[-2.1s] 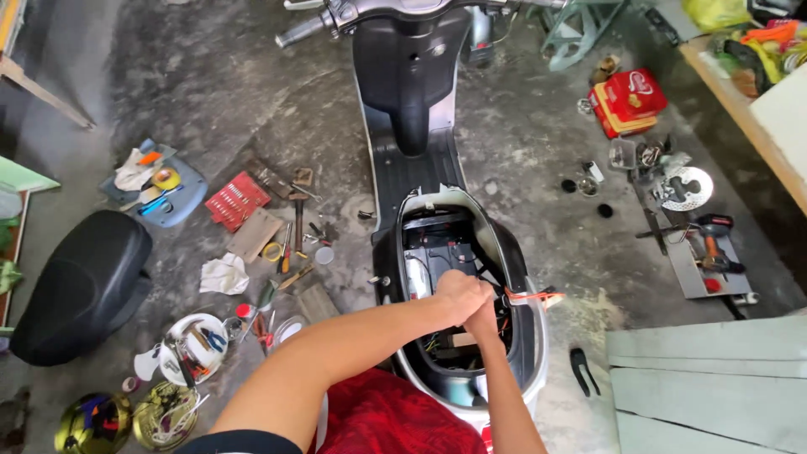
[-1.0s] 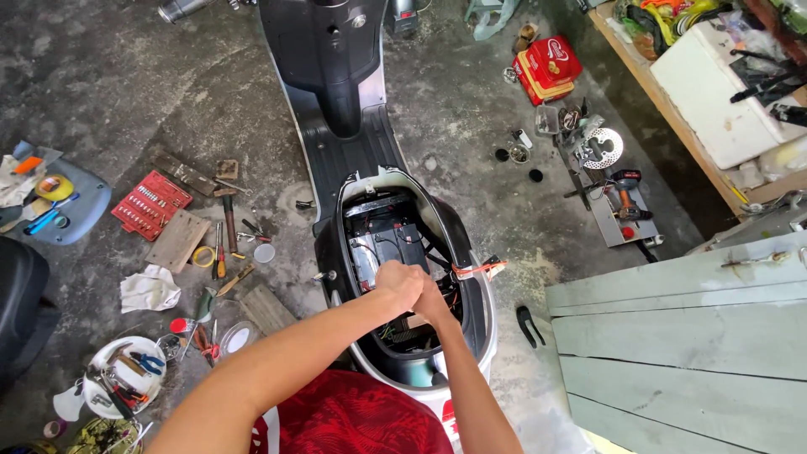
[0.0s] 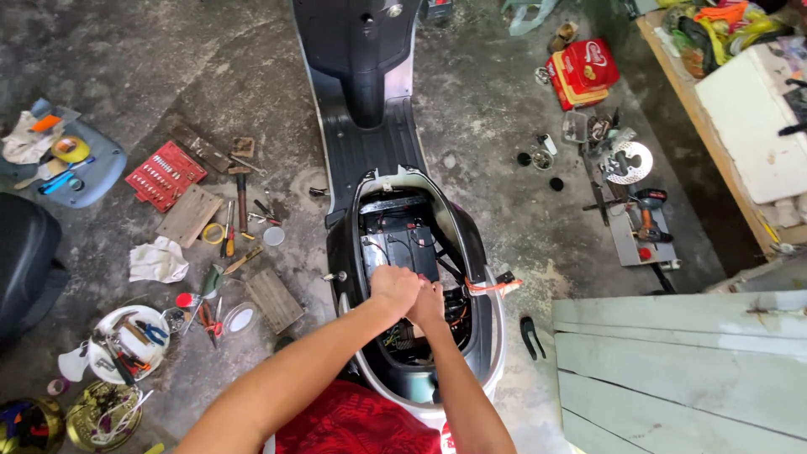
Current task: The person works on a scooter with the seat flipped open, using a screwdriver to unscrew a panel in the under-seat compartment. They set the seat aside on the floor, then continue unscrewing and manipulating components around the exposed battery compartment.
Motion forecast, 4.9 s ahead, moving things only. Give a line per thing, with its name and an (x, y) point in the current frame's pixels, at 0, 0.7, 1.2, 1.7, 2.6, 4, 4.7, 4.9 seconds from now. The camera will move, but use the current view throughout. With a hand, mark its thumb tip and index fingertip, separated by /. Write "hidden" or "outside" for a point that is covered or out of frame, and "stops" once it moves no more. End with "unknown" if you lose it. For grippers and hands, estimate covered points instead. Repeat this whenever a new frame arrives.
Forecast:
yellow and black screwdriver: hidden hidden (397, 303) (359, 276) (357, 287) hidden (412, 280) (416, 277)
brass-colored metal seat latch bracket: hidden hidden hidden (418, 290) (426, 298) (420, 307) (419, 299) (424, 295)
left hand: (414, 289)/(406, 293) (405, 297)/(394, 288) (406, 311)/(390, 295) (372, 280)/(348, 281) (365, 289)/(338, 290) (419, 300)/(411, 291) (405, 287)/(403, 283) (409, 285)/(408, 282)
right hand: (401, 306)/(405, 288) (401, 306)/(403, 302) (400, 309)/(401, 301) (403, 309)/(404, 303) (406, 304)/(410, 304) (420, 331)/(420, 330) (423, 329)/(423, 324) (422, 326)/(426, 321)

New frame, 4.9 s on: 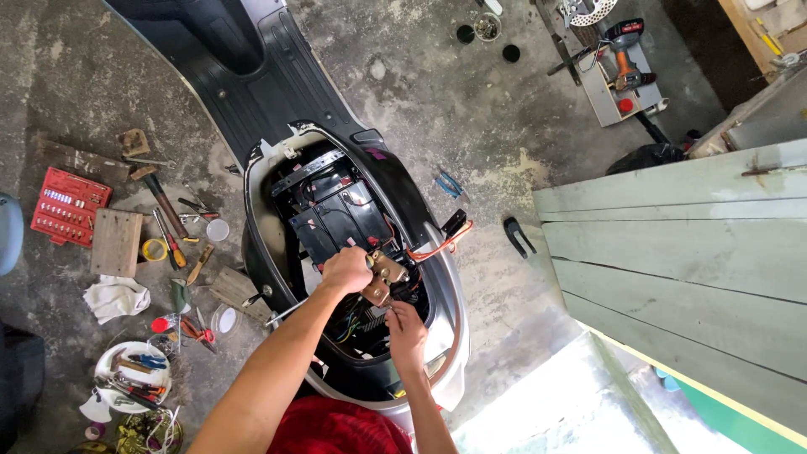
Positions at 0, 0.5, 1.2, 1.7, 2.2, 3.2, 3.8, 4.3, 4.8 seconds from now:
yellow and black screwdriver: (369, 260) (367, 258) (366, 260) (366, 258) (367, 260) (364, 258) (356, 254) (352, 253) (337, 254)
brass-colored metal seat latch bracket: (383, 277) (382, 276) (385, 278) (383, 275) (384, 276) (383, 275) (376, 268) (371, 265) (361, 258)
left hand: (363, 273)/(363, 267) (361, 271)/(361, 263) (365, 274)/(362, 266) (366, 272)/(360, 262) (365, 275)/(361, 268) (365, 271)/(361, 262) (359, 268)/(355, 262) (354, 267)/(353, 259) (346, 263)/(343, 260)
right hand: (390, 312)/(394, 303) (391, 308)/(395, 298) (396, 301)/(396, 297) (394, 304)/(398, 296) (396, 300)/(399, 299) (398, 292)/(394, 305) (397, 282)/(396, 300) (391, 283)/(394, 292) (376, 279)/(383, 273)

